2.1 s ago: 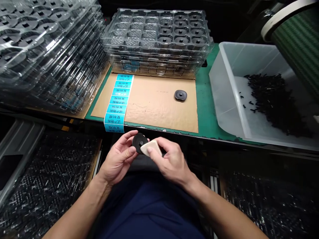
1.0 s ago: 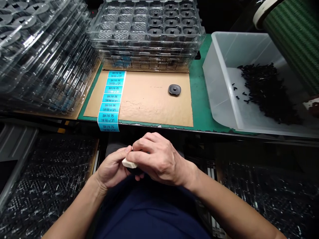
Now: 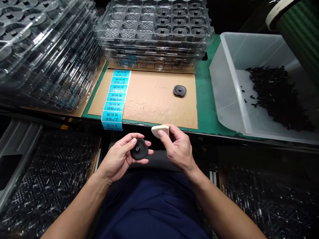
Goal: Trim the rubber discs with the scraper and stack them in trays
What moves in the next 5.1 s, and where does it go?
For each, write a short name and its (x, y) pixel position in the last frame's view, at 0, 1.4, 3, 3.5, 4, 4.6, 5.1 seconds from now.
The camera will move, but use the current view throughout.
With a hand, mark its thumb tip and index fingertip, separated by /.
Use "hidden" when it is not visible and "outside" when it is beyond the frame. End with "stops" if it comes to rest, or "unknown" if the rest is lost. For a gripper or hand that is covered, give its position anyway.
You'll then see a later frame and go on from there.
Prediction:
black rubber disc: (139, 149) (199, 150) (298, 196) (288, 191) hidden hidden hidden
black rubber disc: (180, 91) (180, 91) (180, 91) (180, 91) (177, 94) (156, 133) (146, 144)
cream wedge-shaped scraper: (160, 131) (208, 169) (317, 211) (253, 188) (199, 169) (168, 153) (166, 157)
left hand: (139, 140)/(144, 135) (202, 142)/(196, 136) unknown
right hand: (158, 132)/(156, 132) (206, 149)/(200, 161) (312, 203)/(302, 201) (303, 195)/(314, 198) (204, 157)/(199, 150) (163, 137)/(164, 149) (159, 137)/(157, 146)

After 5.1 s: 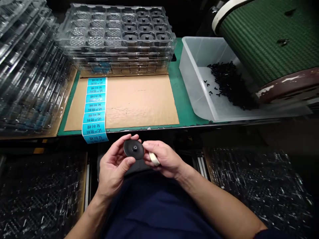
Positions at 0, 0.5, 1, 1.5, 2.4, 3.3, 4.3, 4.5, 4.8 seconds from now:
black rubber disc: (134, 149) (137, 150) (140, 150) (137, 148) (138, 150) (137, 152) (141, 157) (139, 152) (139, 153)
cream wedge-shaped scraper: (154, 159) (156, 148) (159, 149) (160, 147) (167, 134) (153, 142) (149, 145) (156, 148) (153, 143)
left hand: (133, 155)/(130, 135) (139, 156)/(131, 136) (142, 157)/(134, 136) (143, 156)/(134, 134) (141, 158)/(134, 133) (130, 145)/(136, 135) (136, 144)/(146, 147) (134, 143)/(143, 141) (133, 143)/(141, 144)
right hand: (144, 141)/(145, 149) (153, 151)/(150, 139) (156, 151)/(153, 141) (155, 150)/(153, 141) (164, 137)/(161, 135) (153, 147)/(149, 149) (152, 148)/(149, 149) (154, 148)/(156, 154) (152, 149)/(151, 152)

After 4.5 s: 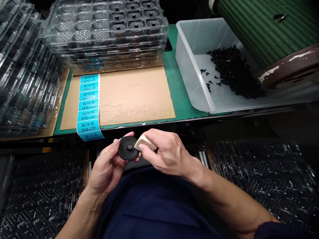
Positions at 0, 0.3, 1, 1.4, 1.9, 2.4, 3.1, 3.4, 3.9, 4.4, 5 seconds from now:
black rubber disc: (129, 148) (129, 149) (128, 144) (129, 152) (133, 164) (123, 137) (122, 141) (126, 143) (132, 157) (137, 171) (124, 140)
cream wedge-shaped scraper: (145, 143) (141, 138) (139, 140) (136, 144) (126, 158) (137, 136) (136, 144) (141, 140) (140, 147) (130, 166) (140, 142)
left hand: (121, 139)/(132, 137) (119, 139)/(130, 139) (120, 138)/(128, 130) (125, 140)/(136, 145) (128, 144)/(136, 147) (128, 144)/(113, 124) (119, 147)/(114, 128) (119, 145)/(118, 129) (126, 148)/(137, 146) (133, 150)/(140, 157) (128, 149)/(116, 128)
right hand: (142, 143)/(144, 149) (139, 144)/(139, 147) (138, 144)/(140, 150) (138, 145)/(136, 145) (132, 152)/(127, 150) (135, 137)/(138, 144) (136, 145)/(143, 151) (139, 142)/(146, 149) (138, 150)/(143, 151) (132, 165)/(130, 158) (137, 142)/(142, 148)

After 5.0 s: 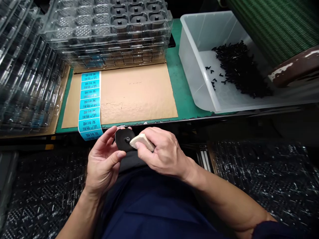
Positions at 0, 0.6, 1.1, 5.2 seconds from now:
black rubber disc: (126, 139) (132, 150) (134, 144) hidden
cream wedge-shaped scraper: (142, 142) (152, 97) (158, 98) (158, 98)
left hand: (129, 149)/(117, 127) (120, 151)/(129, 130) (133, 137)/(134, 129) unknown
right hand: (138, 141)/(144, 148) (158, 104)/(151, 96) (139, 145)/(146, 159) (130, 99)/(128, 101)

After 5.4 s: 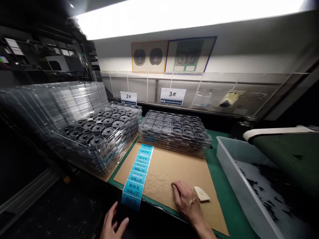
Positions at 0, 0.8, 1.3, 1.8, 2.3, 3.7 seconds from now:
white printed label strip: hidden (154, 181) (151, 183) (154, 191) (168, 196) outside
right hand: (175, 185)/(172, 187) (150, 210)/(144, 211) (149, 210)/(146, 217) (159, 225)/(157, 234) outside (203, 206)/(198, 198)

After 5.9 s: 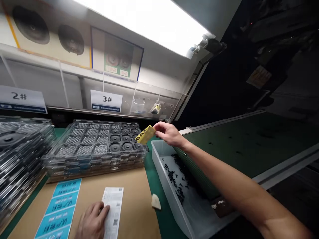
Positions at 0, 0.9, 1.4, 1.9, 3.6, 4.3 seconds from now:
white printed label strip: (112, 211) outside (122, 228) stops
yellow sheet of round black stickers: (145, 135) (112, 204) (115, 205) (117, 201) (106, 204) hidden
left hand: (100, 216)/(109, 208) (105, 211)/(102, 222) unknown
right hand: (154, 134)/(153, 131) (122, 203)/(125, 200) (126, 201)/(123, 200) (129, 201)/(127, 204) (107, 215)/(106, 217) (123, 235)/(121, 238)

